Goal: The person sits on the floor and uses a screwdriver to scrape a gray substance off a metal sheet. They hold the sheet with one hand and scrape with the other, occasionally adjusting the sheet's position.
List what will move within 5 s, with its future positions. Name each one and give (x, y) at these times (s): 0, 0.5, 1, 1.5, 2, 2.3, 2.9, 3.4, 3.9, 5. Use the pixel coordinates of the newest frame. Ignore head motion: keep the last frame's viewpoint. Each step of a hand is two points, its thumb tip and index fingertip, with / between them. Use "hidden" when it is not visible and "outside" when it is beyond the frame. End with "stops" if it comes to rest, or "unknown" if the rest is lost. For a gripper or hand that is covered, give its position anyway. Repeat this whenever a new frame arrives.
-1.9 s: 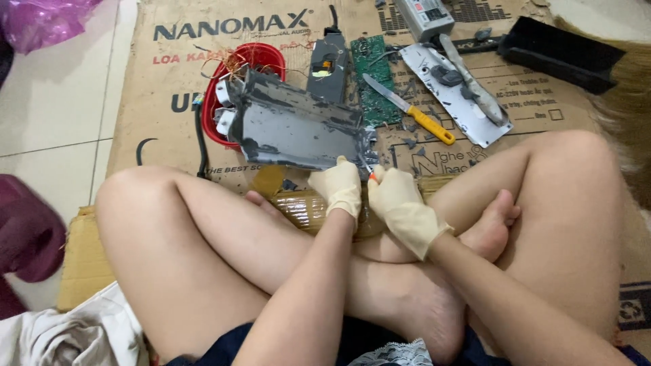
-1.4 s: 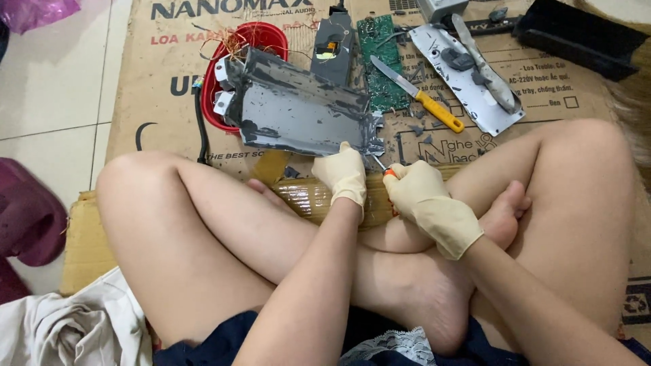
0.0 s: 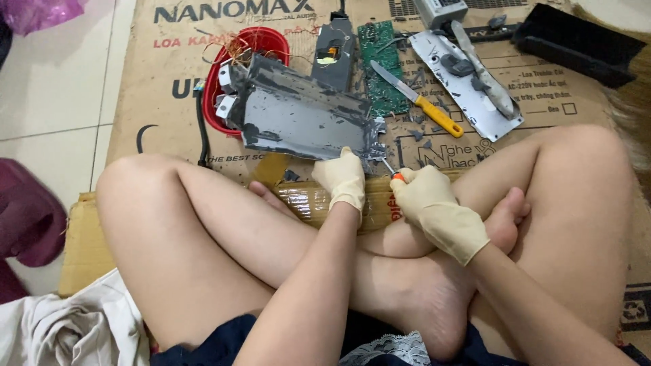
orange and blue screwdriver: (398, 177) (390, 179) (387, 172) (389, 176) (391, 177) (393, 177) (380, 173) (392, 174) stops
left hand: (351, 149)/(341, 157) (348, 147)/(326, 158) (350, 146)/(333, 159) stops
right hand: (400, 178)/(397, 189) (389, 183)/(391, 186) (382, 175)/(388, 168) (386, 178)/(386, 183) (389, 179)/(395, 176) (389, 181)/(396, 174) (378, 174)/(376, 176) (390, 177)/(388, 183) (388, 179)/(391, 178) (391, 175)/(397, 173)

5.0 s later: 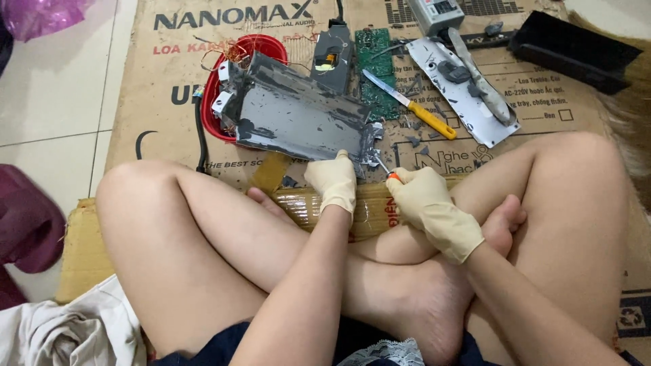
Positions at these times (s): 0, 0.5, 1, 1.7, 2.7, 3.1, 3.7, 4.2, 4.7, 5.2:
gray-coated metal sheet: (298, 111) (298, 111) (296, 109) (297, 109) (301, 78) (314, 82) (322, 95) (311, 85) (325, 86) (330, 88)
orange and blue screwdriver: (393, 176) (393, 173) (391, 167) (390, 176) (403, 135) (371, 165) (391, 157) (375, 180) (378, 177) (374, 172)
left hand: (351, 151)/(336, 161) (347, 153)/(331, 160) (346, 154)/(332, 161) (347, 155)/(332, 166) (337, 130)/(331, 142) (335, 129)/(329, 137) (347, 133)/(333, 138) (341, 135)/(329, 138) (346, 133)/(334, 135) (348, 133)/(336, 136)
right hand: (390, 177)/(395, 175) (387, 176)/(393, 170) (390, 166)/(395, 162) (386, 177)/(389, 172) (397, 148)/(405, 126) (369, 181)/(369, 155) (407, 149)/(398, 155) (376, 187)/(387, 182) (383, 188)/(391, 181) (372, 186)/(383, 172)

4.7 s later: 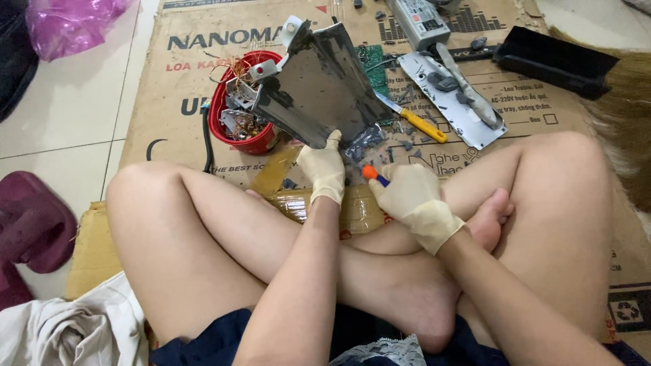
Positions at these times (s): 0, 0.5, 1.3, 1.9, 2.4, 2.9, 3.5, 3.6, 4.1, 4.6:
gray-coated metal sheet: (318, 87) (323, 89) (322, 89) (321, 86) (318, 84) (314, 81) (306, 78) (297, 82) (303, 74) (286, 84)
orange and blue screwdriver: (369, 172) (365, 166) (384, 150) (371, 160) (384, 154) (380, 165) (366, 174) (366, 178) (362, 153) (361, 158)
left hand: (339, 131)/(328, 133) (341, 131)/(330, 135) (339, 134)/(329, 136) (339, 128)/(329, 132) (338, 127)/(328, 130) (334, 129)/(326, 133) (331, 128)/(323, 134) (326, 126)/(319, 134) (320, 123)/(315, 129) (308, 124)/(300, 134)
right hand: (374, 182)/(382, 176) (363, 179)/(373, 166) (385, 164)/(393, 140) (369, 175)/(378, 165) (376, 169)/(387, 167) (383, 179)/(389, 168) (382, 153)/(381, 144) (377, 157)/(389, 166) (358, 169)/(367, 175) (361, 171)/(376, 171)

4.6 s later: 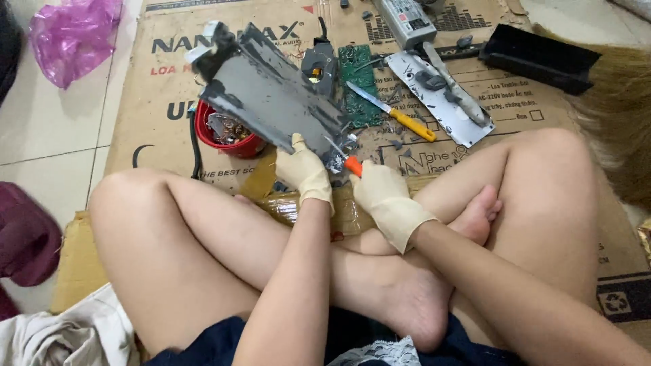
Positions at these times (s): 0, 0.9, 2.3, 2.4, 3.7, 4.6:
gray-coated metal sheet: (275, 94) (322, 110) (319, 109) (318, 109) (319, 111) (321, 114)
orange and blue screwdriver: (352, 164) (375, 152) (375, 172) (375, 170) (372, 163) (377, 171)
left hand: (298, 133)/(290, 143) (338, 152)/(317, 154) (327, 144)/(316, 149) (327, 144)/(316, 149) (331, 146)/(321, 152) (330, 148)/(321, 153)
right hand: (352, 177)/(367, 176) (375, 157)/(377, 149) (376, 177)/(380, 169) stops

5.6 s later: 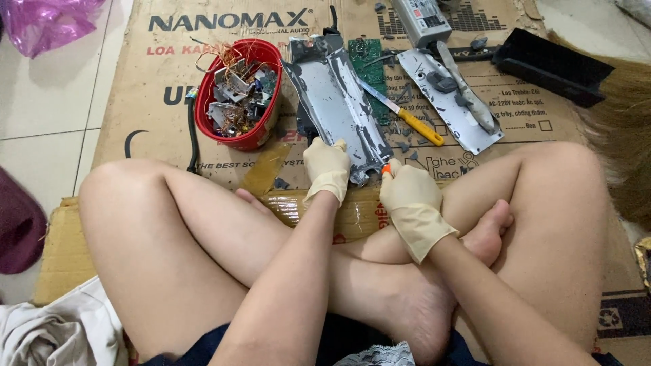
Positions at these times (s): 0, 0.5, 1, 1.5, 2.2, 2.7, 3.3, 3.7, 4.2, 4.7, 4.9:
gray-coated metal sheet: (334, 104) (332, 104) (330, 104) (335, 106) (332, 105) (335, 108) (340, 111) (344, 114) (335, 101) (322, 91) (321, 88)
orange and blue screwdriver: (387, 169) (385, 166) (382, 150) (391, 174) (390, 173) (426, 128) (432, 142) stops
knife with gray handle: (465, 88) (465, 88) (465, 88) (465, 88) (465, 88) (465, 88) (465, 88) (469, 94) (451, 177) (422, 179) (418, 172)
left hand: (341, 143)/(330, 149) (341, 142)/(330, 148) (343, 143)/(333, 149) (344, 144)/(332, 151) (343, 143)/(331, 150) (344, 146)/(331, 154) (344, 142)/(330, 150) (345, 146)/(333, 154) (339, 137)/(331, 142) (328, 129)/(320, 137) (329, 127)/(319, 135)
right hand: (386, 173)/(388, 166) (386, 171)/(389, 167) (379, 156)/(384, 150) (388, 176)/(389, 175) (383, 177)/(388, 170) (422, 135)/(427, 122) (409, 125)/(414, 118) (477, 111)/(489, 107) (423, 171)/(419, 153) (405, 177)/(403, 164) (407, 175)/(402, 159)

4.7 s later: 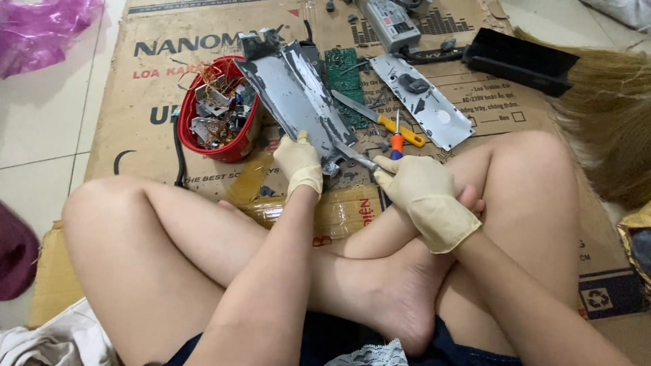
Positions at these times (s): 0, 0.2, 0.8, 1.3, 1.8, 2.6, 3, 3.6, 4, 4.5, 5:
knife with gray handle: (376, 168) (374, 162) (371, 158) (369, 158) (372, 157) (375, 156) (373, 151) (365, 150) (357, 144) (357, 153) (364, 157)
right hand: (374, 172)/(373, 161) (376, 170)/(372, 156) (374, 170)/(371, 154) (376, 171)/(373, 154) (378, 169)/(374, 154) (379, 167)/(380, 156) (379, 163)/(376, 152) (368, 161)/(368, 150) (357, 151)/(358, 142) (355, 161)/(359, 154) (368, 160)/(367, 155)

